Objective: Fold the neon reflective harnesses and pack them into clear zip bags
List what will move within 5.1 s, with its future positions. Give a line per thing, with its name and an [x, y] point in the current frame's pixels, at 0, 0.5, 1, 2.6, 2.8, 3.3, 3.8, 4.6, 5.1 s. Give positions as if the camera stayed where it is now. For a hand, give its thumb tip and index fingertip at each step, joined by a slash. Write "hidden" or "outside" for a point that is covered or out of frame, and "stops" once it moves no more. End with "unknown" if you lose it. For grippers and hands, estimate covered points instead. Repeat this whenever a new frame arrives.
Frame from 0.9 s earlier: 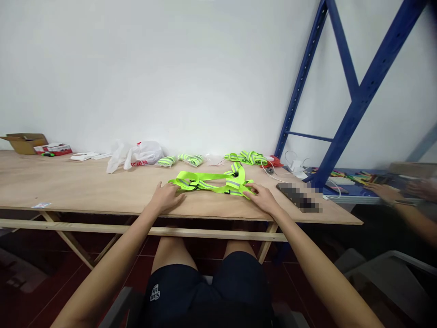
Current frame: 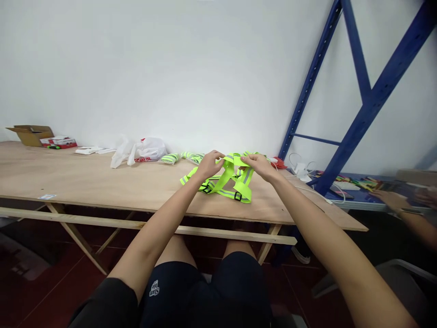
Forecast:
neon reflective harness: [226, 179] [229, 179] [227, 180] [222, 148] [227, 150] [223, 170] [212, 188] [191, 183] [191, 187]
right hand: [238, 157]/[246, 165] [242, 161]/[252, 170] [236, 161]/[246, 169] [270, 121]/[267, 122] [274, 114]/[270, 115] [244, 139]/[243, 140] [250, 179]/[248, 175] [256, 188]/[262, 188] [261, 199]/[262, 198]

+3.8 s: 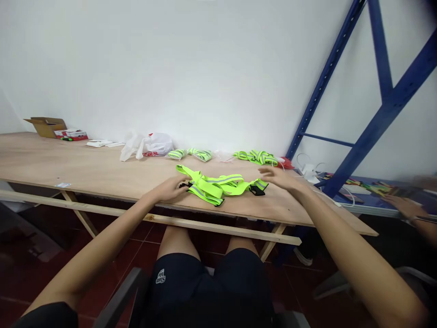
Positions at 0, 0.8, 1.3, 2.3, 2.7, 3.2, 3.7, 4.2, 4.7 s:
neon reflective harness: [218, 185] [197, 180] [198, 183] [198, 183] [198, 183] [199, 182] [194, 182] stops
right hand: [257, 178]/[256, 174] [263, 188]/[269, 188] [268, 198]/[268, 198] [271, 188]/[276, 181] [287, 183]/[281, 175] [273, 190]/[278, 186] [263, 192]/[265, 174] [266, 188]/[263, 189] [264, 192]/[260, 190]

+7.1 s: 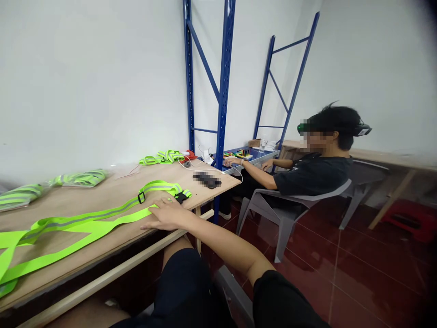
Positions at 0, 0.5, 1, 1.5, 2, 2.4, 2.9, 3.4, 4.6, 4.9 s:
neon reflective harness: [75, 228] [74, 227] [70, 230] [75, 231] [76, 232] [81, 231] [86, 217] [80, 216] [71, 195] [79, 198]
right hand: [138, 232]/[147, 213] [79, 248]/[95, 240] [98, 235]/[115, 233] [43, 252]/[24, 259] [79, 230]/[76, 230] [76, 233]/[79, 221] [106, 182]/[106, 180] [82, 171]/[78, 184] [95, 145]/[95, 141] [111, 149]/[114, 146]

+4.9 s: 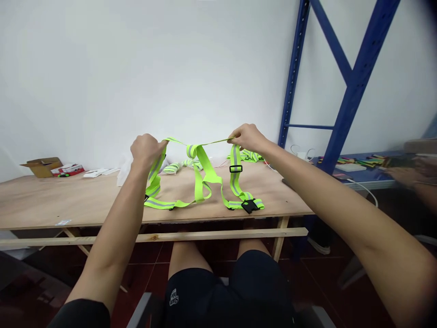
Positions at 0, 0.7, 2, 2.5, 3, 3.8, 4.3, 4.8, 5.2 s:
neon reflective harness: [205, 175] [197, 175] [207, 176] [215, 170] [210, 144] [206, 127] [210, 139] [215, 163] [209, 166]
right hand: [225, 144]/[228, 142] [244, 135]/[249, 134] [257, 124]/[255, 130] [261, 121]/[266, 121] [279, 105]/[269, 109] [290, 106]/[290, 111] [287, 118]/[289, 125] unknown

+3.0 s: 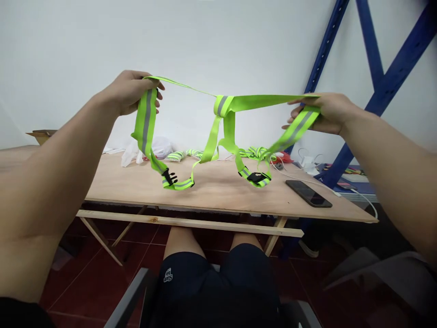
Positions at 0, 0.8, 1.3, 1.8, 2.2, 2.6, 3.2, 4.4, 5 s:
neon reflective harness: [222, 135] [221, 115] [223, 129] [226, 154] [218, 157] [218, 144] [212, 174] [217, 179] [210, 179]
left hand: [161, 88]/[161, 92] [141, 100]/[142, 98] [143, 100]/[143, 101] [156, 117]/[149, 125] [161, 105]/[151, 114] [158, 110]/[152, 121] [183, 133]/[178, 131] [171, 176]/[172, 175] [217, 184]/[225, 180]
right hand: [300, 102]/[289, 105] [312, 104]/[311, 110] [306, 117]/[307, 125] unknown

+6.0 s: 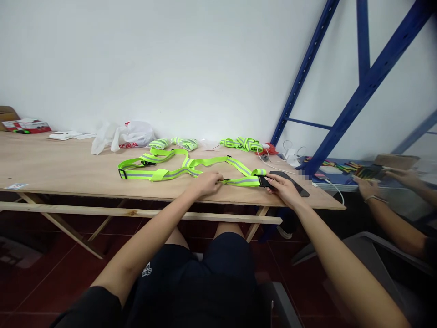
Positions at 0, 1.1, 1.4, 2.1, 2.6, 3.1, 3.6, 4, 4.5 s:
neon reflective harness: [193, 169] [197, 173] [202, 173] [196, 167] [193, 169] [200, 166] [205, 144] [205, 138] [188, 139]
left hand: [221, 184]/[224, 183] [161, 165]/[168, 158] [147, 158]/[150, 153] [149, 134]/[152, 137] [180, 138]/[175, 136] [214, 138]/[206, 139] [167, 121]/[174, 121] [151, 85]/[155, 82] [118, 29]/[126, 65]
right hand: [265, 179]/[263, 174] [267, 184]/[263, 182] [268, 185]/[264, 181] [261, 184]/[256, 181] [258, 179]/[256, 177] [208, 146]/[208, 151] [240, 117]/[246, 125] [250, 112]/[253, 109] [267, 125]/[272, 126]

